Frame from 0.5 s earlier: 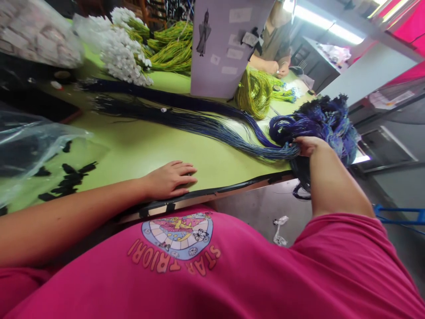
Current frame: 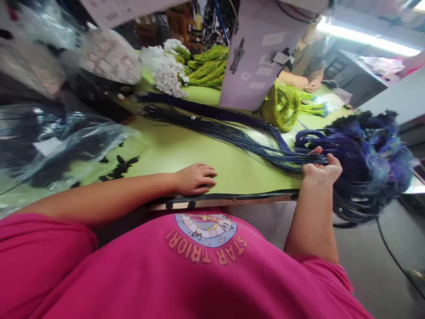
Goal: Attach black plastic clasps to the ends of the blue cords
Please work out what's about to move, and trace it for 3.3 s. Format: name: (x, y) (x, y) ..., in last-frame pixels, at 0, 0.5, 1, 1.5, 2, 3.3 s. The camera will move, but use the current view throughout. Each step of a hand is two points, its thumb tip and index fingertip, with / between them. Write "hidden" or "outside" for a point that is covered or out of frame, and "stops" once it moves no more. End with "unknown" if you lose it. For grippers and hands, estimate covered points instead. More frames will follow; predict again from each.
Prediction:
bunch of long blue cords: (246, 144) (236, 133) (213, 119) (229, 133) (213, 157) (238, 213)
left hand: (208, 190)/(214, 185) (167, 151)/(170, 148) (153, 122)/(150, 113) (192, 115)/(198, 107) (160, 113)/(165, 108) (146, 180)/(156, 181)
right hand: (324, 149)/(322, 152) (298, 120)/(291, 117) (270, 103)/(264, 109) (291, 133)/(290, 139) (249, 158)/(249, 162) (330, 177)/(328, 175)

